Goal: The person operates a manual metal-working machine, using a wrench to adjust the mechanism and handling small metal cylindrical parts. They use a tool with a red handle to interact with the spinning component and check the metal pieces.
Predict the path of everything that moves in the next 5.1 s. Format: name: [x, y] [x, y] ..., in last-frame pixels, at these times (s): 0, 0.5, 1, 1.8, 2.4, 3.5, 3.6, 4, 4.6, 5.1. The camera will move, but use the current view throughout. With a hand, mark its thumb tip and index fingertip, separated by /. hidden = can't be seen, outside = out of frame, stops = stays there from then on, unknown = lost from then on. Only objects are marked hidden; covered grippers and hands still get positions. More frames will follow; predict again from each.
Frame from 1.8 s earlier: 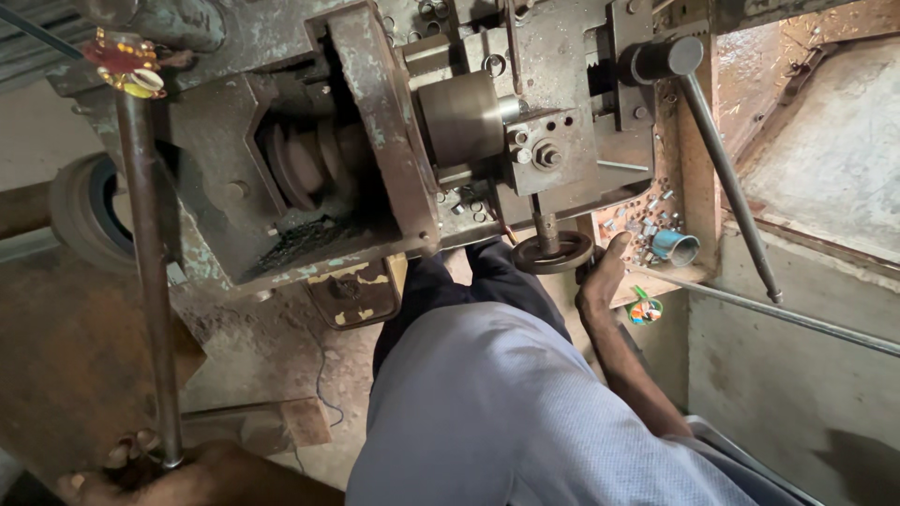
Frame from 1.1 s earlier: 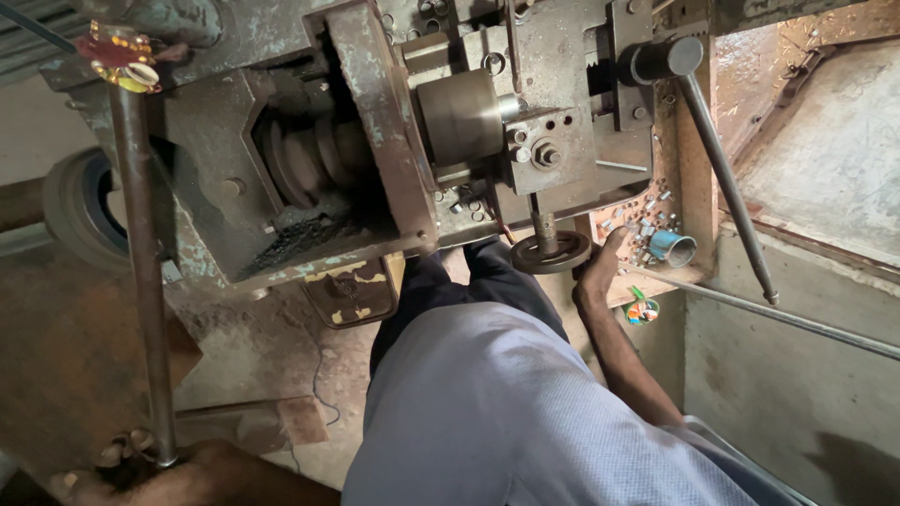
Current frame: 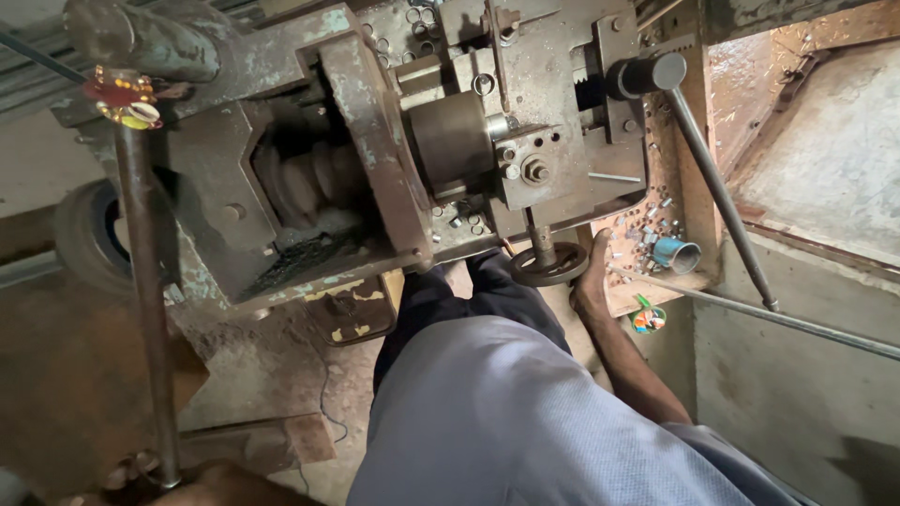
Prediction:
left hand: [95, 499]/[76, 473] [94, 501]/[76, 479] [122, 483]/[87, 474] [165, 467]/outside outside/[56, 502] outside/[58, 499] outside/[59, 495] outside outside/[62, 497] outside/[60, 488]
right hand: [607, 235]/[557, 250] [598, 233]/[554, 247] [514, 267]/[503, 280] [534, 264]/[538, 253] [543, 268]/[540, 263] [612, 237]/[559, 248] [610, 234]/[557, 247] [599, 235]/[553, 247] [601, 241]/[560, 253] [569, 265]/[561, 256]

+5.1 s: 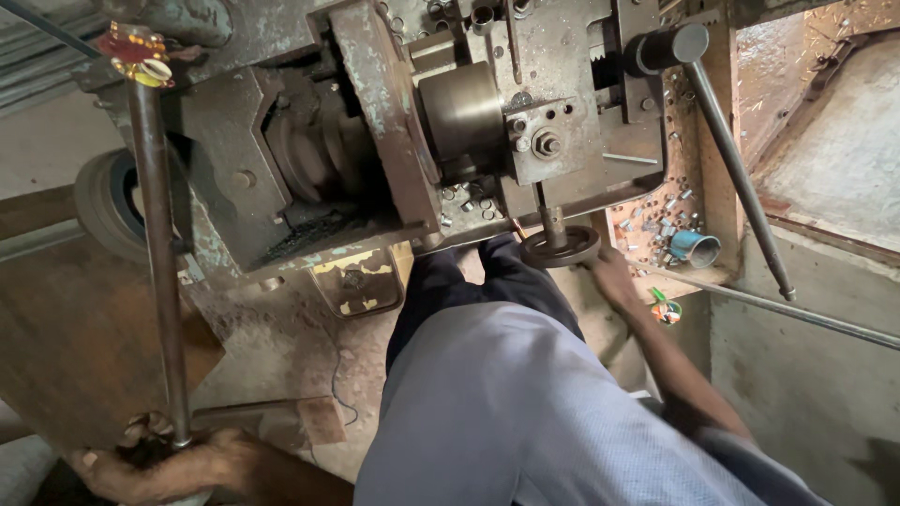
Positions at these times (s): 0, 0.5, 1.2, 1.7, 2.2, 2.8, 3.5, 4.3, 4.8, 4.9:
left hand: [98, 474]/[81, 437] [191, 434]/[113, 455] [204, 446]/[94, 457] [101, 472]/[81, 436] [101, 468]/[83, 439] [104, 464]/[76, 440] [137, 464]/[97, 437] [90, 463]/[70, 432] [97, 472]/[79, 437] [99, 462]/[81, 435]
right hand: [584, 249]/[576, 240] [552, 253]/[547, 239] [551, 276]/[548, 279] [629, 219]/[580, 229] [619, 219]/[572, 230] [607, 212]/[568, 227] [566, 277]/[554, 293] [575, 253]/[566, 243] [626, 223]/[582, 233] [628, 222]/[580, 230]

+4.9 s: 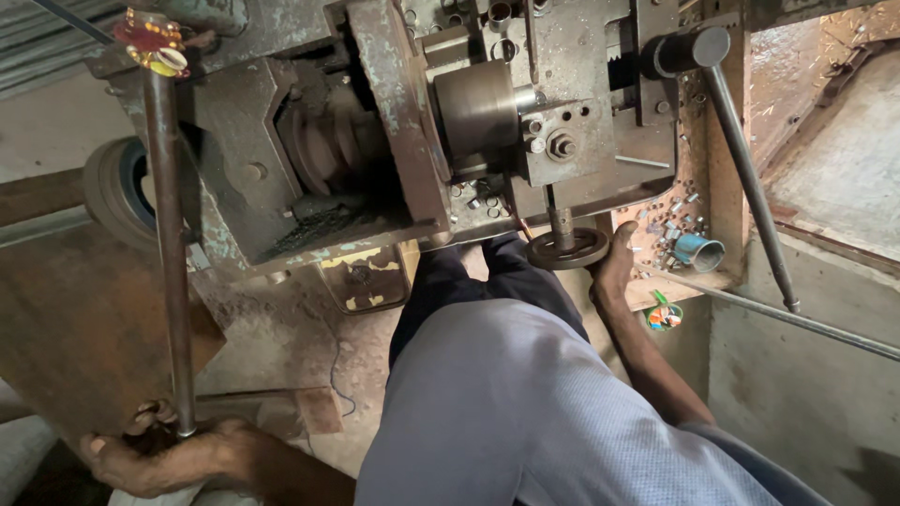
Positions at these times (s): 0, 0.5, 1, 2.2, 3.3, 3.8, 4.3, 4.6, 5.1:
long steel lever with ball end: [172, 250] [167, 252] [169, 251] [180, 250] [236, 259] [227, 277] [233, 257] stops
dark metal handwheel: [567, 249] [566, 246] [567, 249] [562, 243] [596, 308] stops
small silver metal ring: hidden hidden [539, 86] [539, 86] [549, 84] [718, 189] [744, 301] [696, 332] [690, 359]
left hand: [104, 453]/[86, 426] [111, 452]/[84, 432] [113, 451]/[88, 428] [210, 435]/[143, 431] [264, 427]/[252, 404] [260, 437]/[249, 418] [263, 418]/[254, 396] stops
right hand: [636, 227]/[587, 233] [628, 221]/[578, 229] [622, 216]/[573, 234] [582, 271]/[566, 280] [557, 75]/[571, 77] [748, 168]/[702, 172] [761, 274]/[718, 272] [708, 306]/[698, 282] [637, 339]/[735, 239]

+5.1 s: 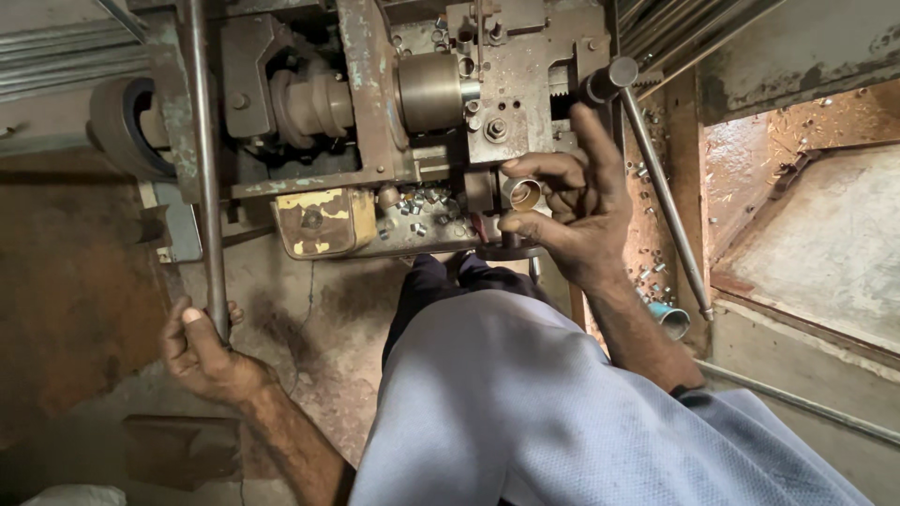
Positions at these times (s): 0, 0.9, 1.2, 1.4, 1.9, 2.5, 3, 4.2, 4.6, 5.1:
long steel lever with ball end: [207, 166] [195, 168] [196, 170] [197, 171] [202, 171] [209, 175] [209, 188] stops
small silver metal ring: [523, 194] [529, 201] [525, 204] [528, 203] [543, 194] [491, 211] [479, 226] [414, 279] [417, 308] [449, 242]
left hand: [188, 316]/[188, 303] [186, 318]/[185, 306] [185, 320]/[184, 306] [187, 319]/[188, 306] [189, 318]/[189, 305] [194, 321]/[197, 306] [231, 319]/[199, 325] [425, 276]/[424, 252] [426, 301]/[416, 273] [430, 248]/[443, 223]
right hand: [509, 223]/[564, 119] [507, 246]/[611, 116] [525, 244]/[534, 199] [517, 211]/[534, 212] [592, 188]/[548, 206] [485, 242]/[482, 218] [481, 242]/[491, 235] [525, 201]/[527, 199] [513, 188]/[509, 176] [595, 261]/[609, 245]

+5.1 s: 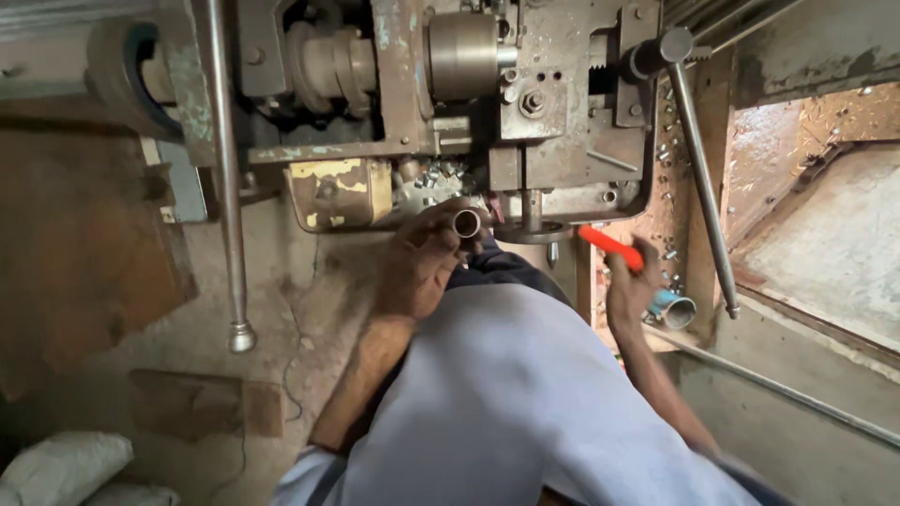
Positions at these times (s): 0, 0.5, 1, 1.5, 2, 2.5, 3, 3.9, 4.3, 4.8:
small silver metal ring: [465, 224] [525, 211] [532, 223] [543, 237] [533, 251] [532, 249] [525, 245] [511, 276] [507, 285] [513, 292]
red plastic tool handle: [610, 246] [624, 251] [605, 237] [605, 244] [593, 254] [596, 248] [596, 246] [561, 280] [556, 286] [558, 293]
left hand: [452, 236]/[467, 209] [509, 224]/[532, 192] [523, 237]/[534, 201] [537, 251]/[550, 218] [533, 264]/[535, 231] [533, 277]/[530, 230] [535, 272]/[534, 228] [522, 296]/[519, 268] [517, 307]/[518, 278] [518, 312]/[518, 282]
right hand: [616, 255]/[632, 239] [637, 281]/[663, 250] [606, 267]/[623, 242] [600, 267]/[615, 246] [587, 273]/[602, 251] [591, 268]/[602, 239] [605, 239]/[601, 232] [553, 291]/[549, 272] [545, 300]/[543, 283] [551, 302]/[546, 283]

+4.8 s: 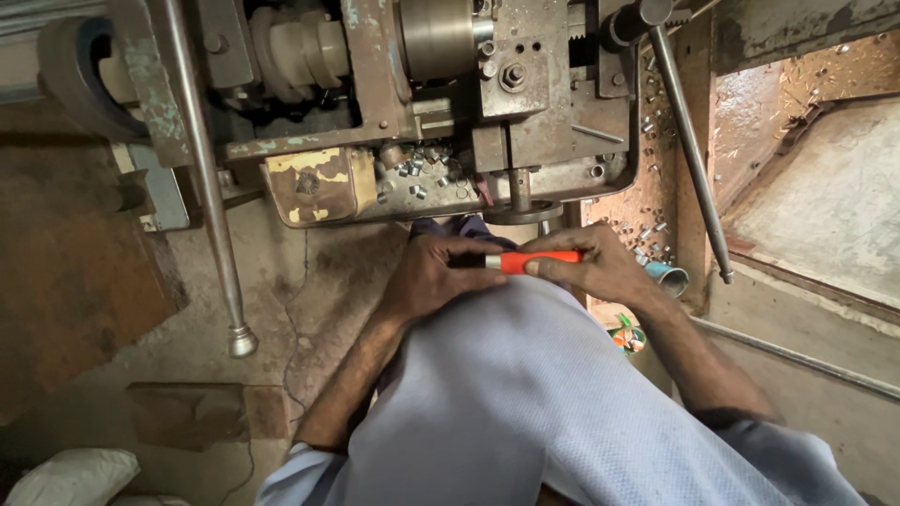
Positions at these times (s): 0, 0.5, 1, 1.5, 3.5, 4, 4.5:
long steel lever with ball end: [204, 157] [204, 157] [204, 157] [204, 157] [254, 58] [244, 109] [185, 153]
small silver metal ring: [494, 261] [451, 256] [414, 199] hidden hidden hidden hidden
red plastic tool handle: [540, 261] [610, 240] [575, 208] [546, 186] stops
left hand: [499, 280]/[499, 252] [456, 265]/[452, 242] [426, 195]/[418, 182] [360, 254]/[355, 246] [296, 188]/[268, 171] [289, 237]/[263, 219] [242, 292]/[236, 285]
right hand: [533, 271]/[527, 253] [606, 245]/[607, 231] [579, 202]/[577, 199] [657, 198]/[667, 187] unknown

